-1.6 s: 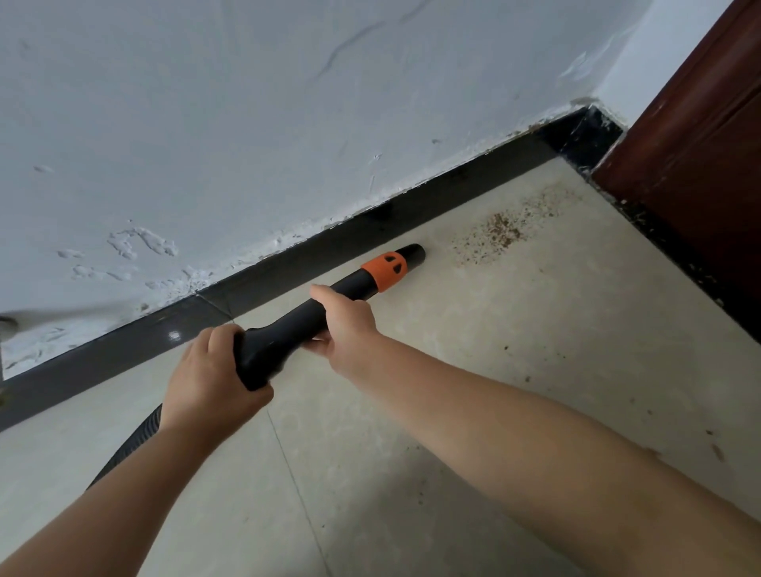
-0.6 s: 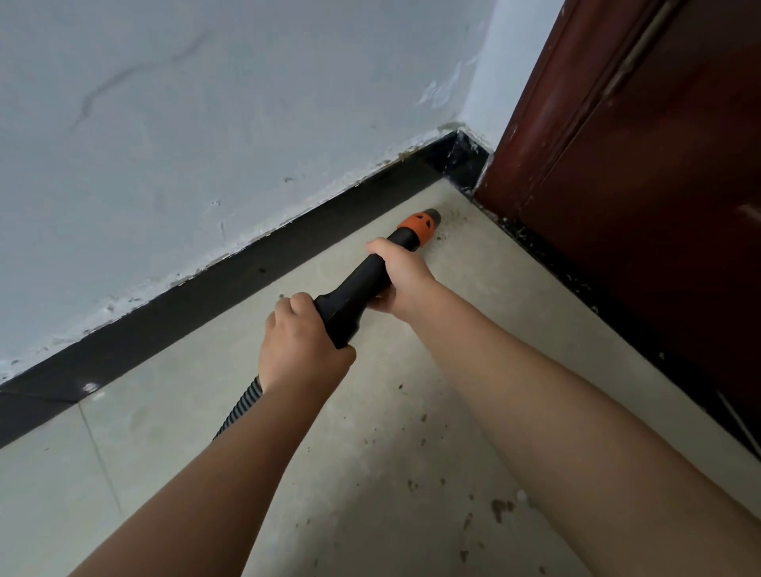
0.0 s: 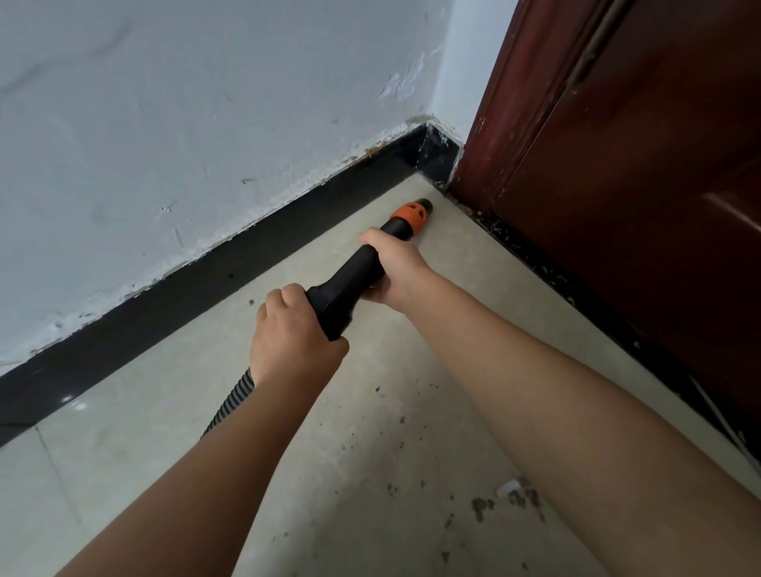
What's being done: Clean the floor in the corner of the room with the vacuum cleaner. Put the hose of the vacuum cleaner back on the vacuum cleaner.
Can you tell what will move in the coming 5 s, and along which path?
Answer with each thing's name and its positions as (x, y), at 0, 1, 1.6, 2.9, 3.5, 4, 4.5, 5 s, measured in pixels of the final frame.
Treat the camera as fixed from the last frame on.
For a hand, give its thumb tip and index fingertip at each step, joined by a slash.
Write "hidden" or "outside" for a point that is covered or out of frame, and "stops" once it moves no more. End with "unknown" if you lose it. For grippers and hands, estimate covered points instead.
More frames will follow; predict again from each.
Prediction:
black vacuum hose with orange-collared nozzle: (350, 283) (203, 388) (368, 292) (358, 272) outside hidden hidden hidden
left hand: (336, 321)/(302, 296) (169, 449)/(138, 404) (356, 335)/(324, 302) (346, 308)/(316, 280) unknown
right hand: (352, 238)/(364, 246) (218, 346)/(248, 345) (374, 248)/(383, 258) (365, 229)/(375, 240) outside unknown

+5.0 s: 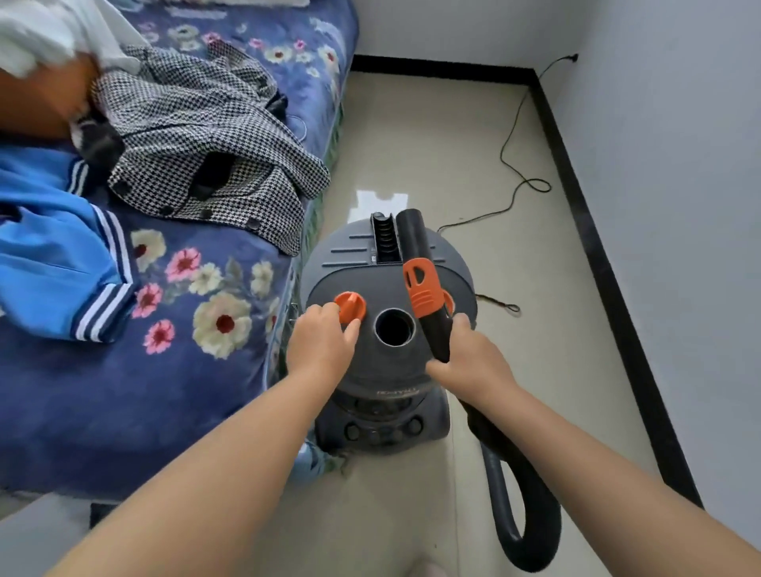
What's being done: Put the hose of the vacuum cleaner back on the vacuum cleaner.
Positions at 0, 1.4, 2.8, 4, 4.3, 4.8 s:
black vacuum hose with orange-collared nozzle: (487, 428) (414, 150) (359, 224) (380, 233) (424, 330) (424, 330)
left hand: (353, 312)/(333, 311) (299, 168)/(297, 161) (350, 217)/(343, 234) (364, 225)/(357, 230) (452, 165)/(448, 169) outside
right hand: (429, 356)/(448, 333) (441, 179)/(433, 143) (369, 214)/(363, 205) (387, 224)/(397, 232) (489, 163)/(485, 162) outside

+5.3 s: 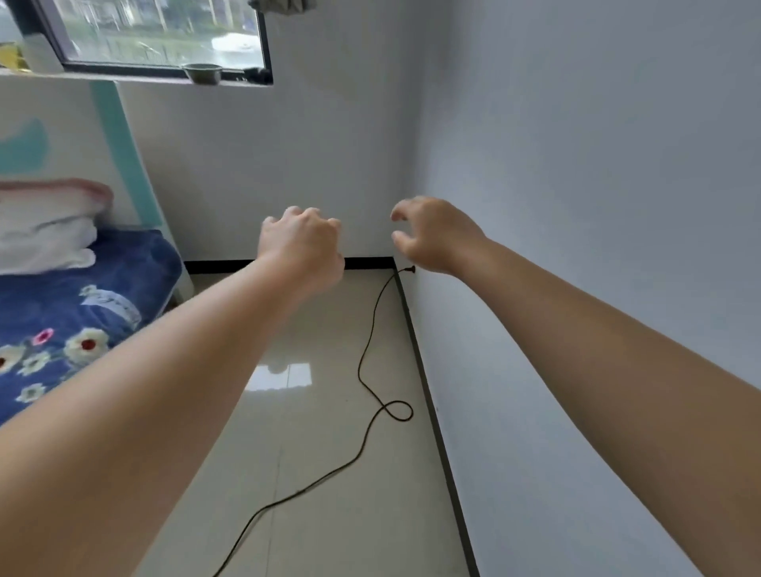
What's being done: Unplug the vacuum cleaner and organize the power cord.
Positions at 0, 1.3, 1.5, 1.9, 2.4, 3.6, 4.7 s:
black power cord with plug: (380, 410) (380, 410) (380, 410) (380, 410) (373, 366) (353, 430) outside
left hand: (329, 239)/(332, 224) (380, 174)/(383, 171) (389, 189)/(396, 187) (399, 217)/(408, 222) unknown
right hand: (395, 225)/(390, 206) (403, 177)/(407, 178) (409, 197)/(413, 199) (410, 248)/(408, 254) (413, 271)/(412, 279) (336, 280)/(333, 274) (198, 435)/(193, 429)

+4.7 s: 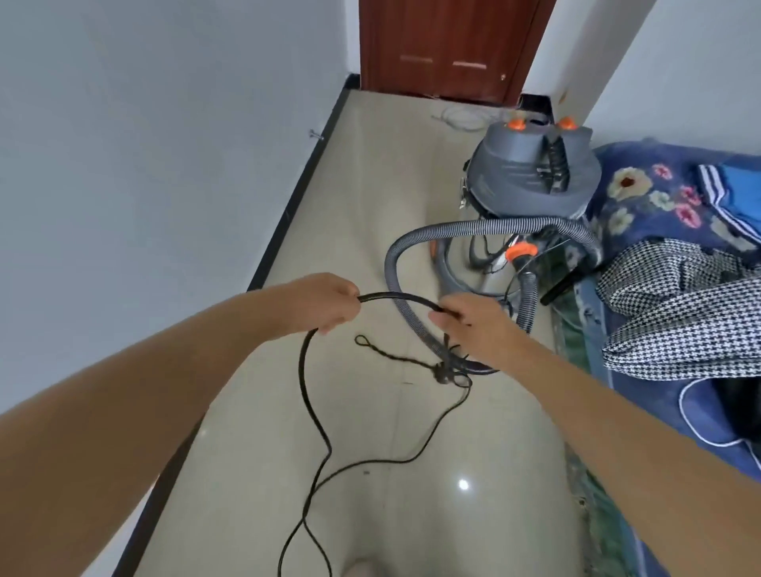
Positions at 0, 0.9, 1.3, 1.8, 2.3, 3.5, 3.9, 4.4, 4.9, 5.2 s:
black power cord with plug: (392, 295) (473, 172) (469, 174) (419, 210) (367, 78) (445, 129) (423, 82) (491, 113) (550, 176) (577, 183)
left hand: (355, 318)/(339, 319) (425, 152)/(423, 163) (425, 118)/(431, 106) (425, 87)/(438, 92) (398, 36)/(414, 13) (446, 139)/(445, 137) (402, 45)/(392, 55) (506, 61)/(504, 66) (550, 123)/(541, 123) (563, 120)/(558, 125)
right hand: (425, 309)/(436, 331) (552, 118)/(565, 132) (539, 141)/(571, 134) (512, 169)/(511, 186) (407, 110)/(417, 124) (487, 34)/(503, 36) (482, 49)/(499, 50) (527, 81)/(528, 86) (600, 139)/(616, 142) (633, 158)/(635, 163)

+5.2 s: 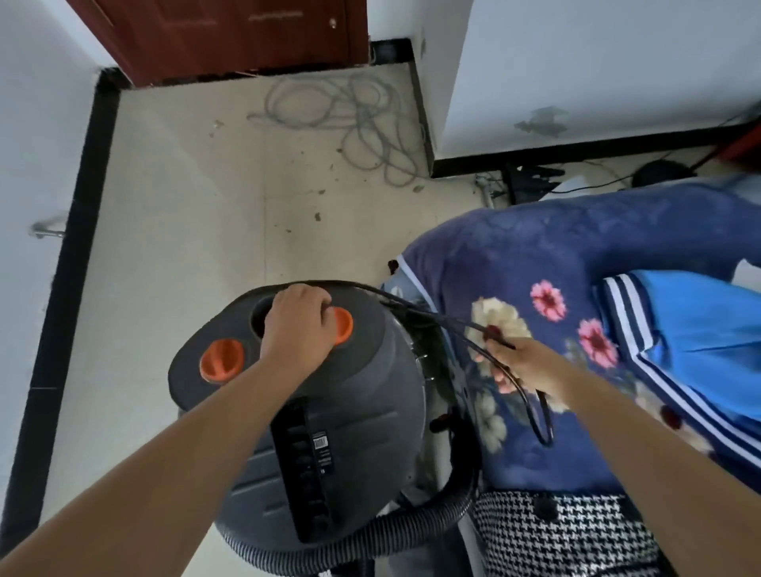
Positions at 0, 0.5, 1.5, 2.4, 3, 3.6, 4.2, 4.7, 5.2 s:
black power cord with plug: (422, 312) (471, 551) (387, 474) (407, 438) (413, 448) (328, 499) (243, 266) (351, 275) (407, 360)
left hand: (325, 303)/(325, 299) (443, 473)/(431, 492) (399, 483)/(395, 508) (261, 501)/(264, 485) (334, 562)/(294, 542) (230, 571)/(228, 564) (75, 291)/(86, 280) (274, 283)/(269, 288) (300, 293)/(299, 295)
right hand: (482, 343)/(482, 367) outside outside (457, 406)/(475, 392) (407, 321)/(414, 356) (338, 383)/(352, 370) (343, 296)/(341, 289) (420, 291)/(414, 297) (441, 392)/(444, 392)

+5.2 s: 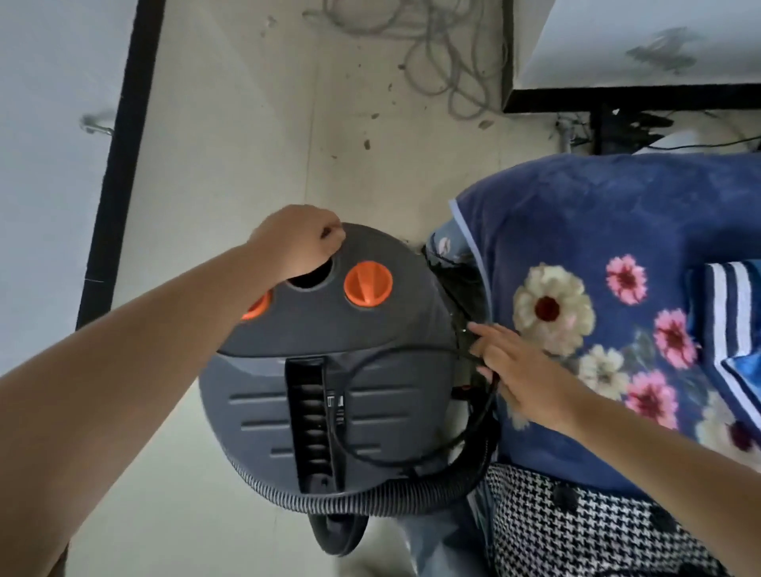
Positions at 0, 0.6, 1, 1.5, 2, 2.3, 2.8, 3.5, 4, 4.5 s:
black power cord with plug: (446, 321) (358, 453) (267, 380) (229, 431) (223, 419) (190, 474) (220, 426) (250, 451) (275, 466) (347, 444)
left hand: (339, 226)/(337, 229) (280, 441)/(283, 461) (208, 417)/(219, 405) (196, 443)/(198, 471) (167, 475)/(159, 490) (119, 512)/(130, 530) (146, 513)/(160, 500) (163, 491)/(177, 471) (226, 491)/(207, 443) (240, 452)/(218, 401)
right hand: (478, 362)/(480, 362) (411, 419)/(398, 392) (393, 430)/(380, 387) (363, 444)/(379, 389) (370, 459)/(363, 414) (378, 466)/(376, 433) (381, 451)/(366, 420) (350, 465)/(365, 437) (359, 480)/(349, 445) (358, 459)/(412, 405)

